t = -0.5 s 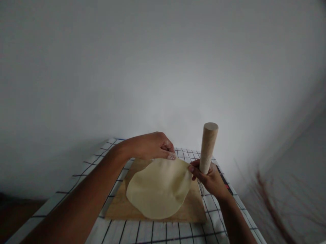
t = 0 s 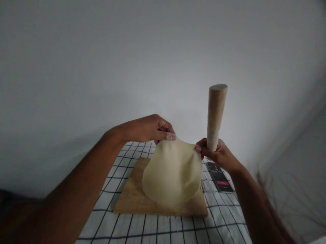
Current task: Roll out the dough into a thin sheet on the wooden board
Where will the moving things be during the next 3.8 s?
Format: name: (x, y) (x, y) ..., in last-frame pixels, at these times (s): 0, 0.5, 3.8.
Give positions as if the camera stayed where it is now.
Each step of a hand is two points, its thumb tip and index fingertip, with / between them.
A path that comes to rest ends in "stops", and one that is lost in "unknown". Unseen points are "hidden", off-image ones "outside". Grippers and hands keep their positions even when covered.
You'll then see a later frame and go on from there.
thin round sheet of dough: (172, 172) (171, 143) (175, 186)
wooden rolling pin: (215, 117) (189, 111) (185, 147)
left hand: (176, 139)/(174, 142) (173, 127)/(170, 129) (174, 155)/(170, 158)
right hand: (198, 149)/(196, 151) (189, 135)/(188, 136) (189, 167)/(191, 171)

